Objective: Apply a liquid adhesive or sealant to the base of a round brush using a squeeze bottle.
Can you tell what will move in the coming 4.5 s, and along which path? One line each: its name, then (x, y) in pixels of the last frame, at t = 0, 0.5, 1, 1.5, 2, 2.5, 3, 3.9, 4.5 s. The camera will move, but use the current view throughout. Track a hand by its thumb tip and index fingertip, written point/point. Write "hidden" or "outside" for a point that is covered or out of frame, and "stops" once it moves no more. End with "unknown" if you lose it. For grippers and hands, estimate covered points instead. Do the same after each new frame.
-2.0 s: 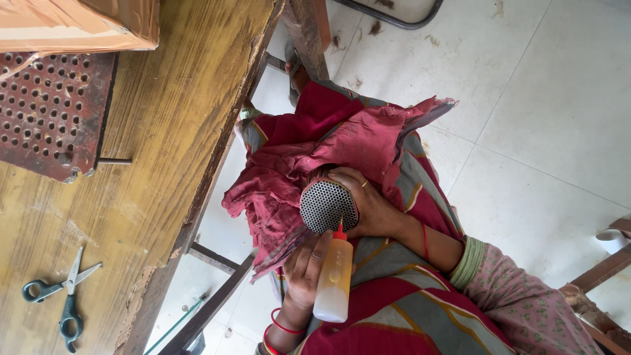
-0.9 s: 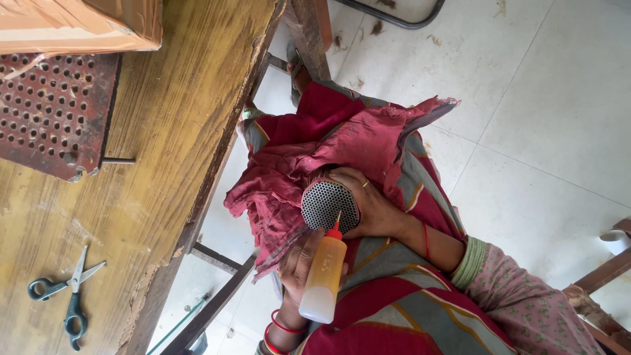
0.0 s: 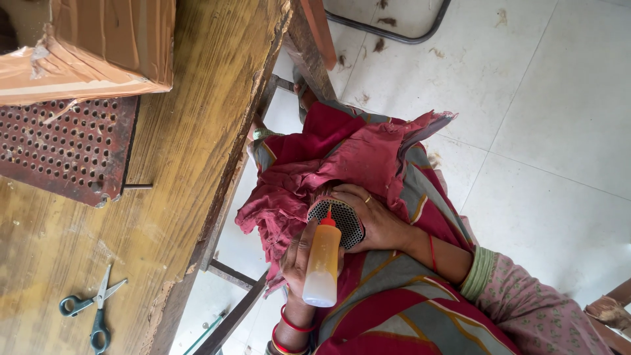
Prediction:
glue squeeze bottle with red nozzle: (322, 261) (325, 263) (326, 266) (327, 271) (329, 273) (329, 275) (333, 273) (324, 279) (331, 276)
left hand: (342, 244)/(324, 233) (343, 246)/(326, 236) (344, 245)/(328, 236) (344, 250)/(330, 241) (349, 255)/(331, 242) (349, 257)/(330, 243) (354, 257)/(336, 243) (343, 262)/(324, 245) (349, 259)/(329, 243)

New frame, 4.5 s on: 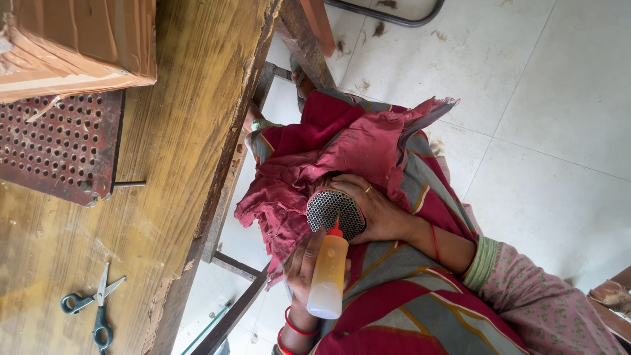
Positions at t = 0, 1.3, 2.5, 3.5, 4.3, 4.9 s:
glue squeeze bottle with red nozzle: (329, 272) (331, 275) (334, 279) (337, 282) stops
left hand: (348, 254)/(327, 239) (351, 258)/(328, 240) (352, 260)/(328, 241) (355, 264)/(331, 243) stops

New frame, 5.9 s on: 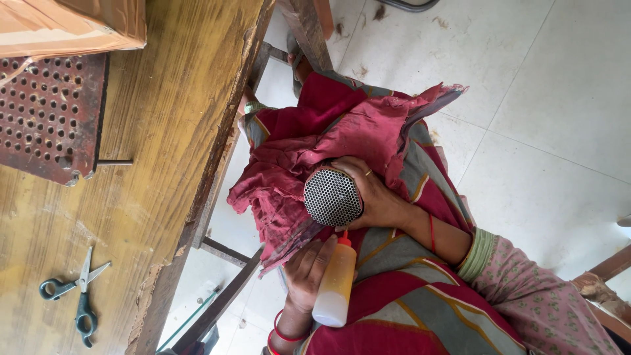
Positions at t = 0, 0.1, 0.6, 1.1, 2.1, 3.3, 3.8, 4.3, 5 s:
glue squeeze bottle with red nozzle: (335, 281) (328, 283) (332, 263) (319, 243) (323, 247) (325, 249) (325, 252) (327, 255) (328, 257)
left hand: (356, 266)/(330, 239) (350, 265)/(334, 242) (352, 248)/(335, 232) (336, 224)/(320, 213) (340, 229)/(325, 219) (341, 230)/(326, 220) (342, 234)/(318, 215) (345, 236)/(326, 222) (346, 242)/(330, 230)

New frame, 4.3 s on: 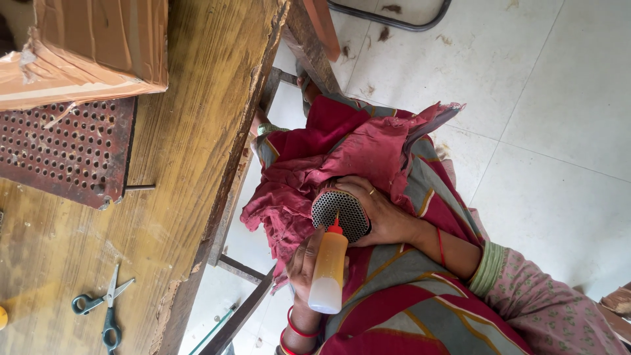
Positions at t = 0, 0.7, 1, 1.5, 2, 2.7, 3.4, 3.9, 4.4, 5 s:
glue squeeze bottle with red nozzle: (329, 268) (331, 271) (330, 271) (331, 273) (332, 274) (333, 278) (335, 278) (337, 280) (338, 283) (338, 288)
left hand: (347, 250)/(328, 237) (348, 256)/(332, 244) (346, 253)/(329, 242) (347, 256)/(327, 240) (349, 259)/(331, 244) (351, 264)/(330, 245) (351, 263)/(336, 250) (351, 264)/(334, 248) (353, 266)/(330, 246) (353, 267)/(337, 254)

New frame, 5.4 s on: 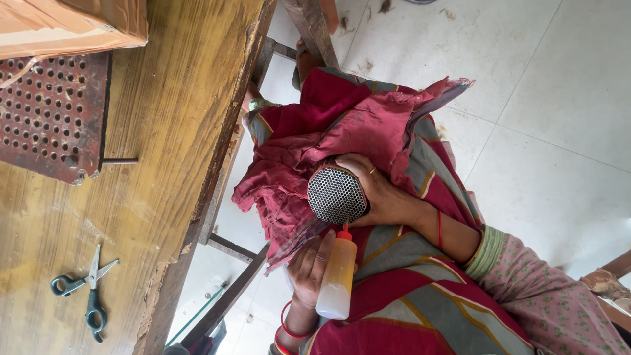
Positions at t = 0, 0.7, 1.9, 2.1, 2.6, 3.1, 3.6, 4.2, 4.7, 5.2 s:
glue squeeze bottle with red nozzle: (337, 274) (336, 278) (335, 279) (336, 270) (340, 272) (342, 270) (312, 268) (262, 210) (268, 198) (262, 199)
round honeycomb brush base: (336, 194) (335, 193) (333, 197) (333, 198) (334, 197) (334, 196) (328, 196) (330, 217) stops
torn pinkish-red rag: (338, 142) (338, 142) (338, 142) (338, 142) (338, 142) (338, 142) (338, 142) (337, 170) (315, 184) (317, 180)
left hand: (354, 256)/(334, 239) (355, 260)/(333, 240) (356, 262)/(331, 235) (356, 252)/(327, 229) (356, 254)/(330, 229) (355, 251)/(332, 226) (334, 269)/(316, 238) (245, 216)/(262, 198) (254, 199)/(274, 187) (247, 201)/(271, 188)
right hand: (345, 229)/(340, 161) (344, 222)/(340, 162) (346, 225)/(338, 164) (346, 222)/(337, 165) (346, 221)/(337, 164) (345, 222)/(337, 164) (344, 224)/(331, 163) (316, 172)/(310, 159) (294, 181)/(289, 168) (297, 172)/(295, 159)

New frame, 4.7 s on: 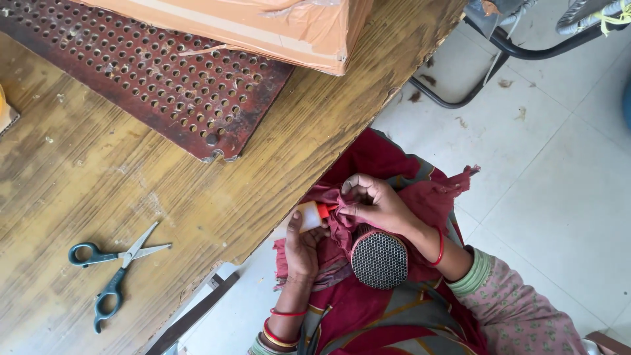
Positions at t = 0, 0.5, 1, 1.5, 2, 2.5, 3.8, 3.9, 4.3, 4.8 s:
glue squeeze bottle with red nozzle: (305, 217) (300, 216) (301, 232) (307, 215) (309, 215) (303, 223) (358, 277) (361, 278) (363, 281) (366, 283)
round honeycomb brush base: (380, 259) (380, 259) (380, 259) (380, 259) (380, 259) (380, 259) (390, 251) stops
torn pinkish-red rag: (360, 219) (365, 217) (376, 196) (367, 208) stops
left hand: (294, 214)/(310, 209) (289, 213)/(310, 209) (293, 226)/(322, 227) (306, 207)/(330, 210) (310, 208)/(330, 210) (298, 216)/(323, 217) (377, 267)/(359, 236) (379, 268)/(367, 247) (378, 270)/(363, 241) (383, 272)/(372, 252)
right hand: (343, 210)/(344, 197) (350, 203)/(352, 191) (389, 227)/(385, 211) (376, 206)/(370, 202) (376, 208)/(369, 205) (392, 249)/(390, 200) (382, 283)/(403, 223) stops

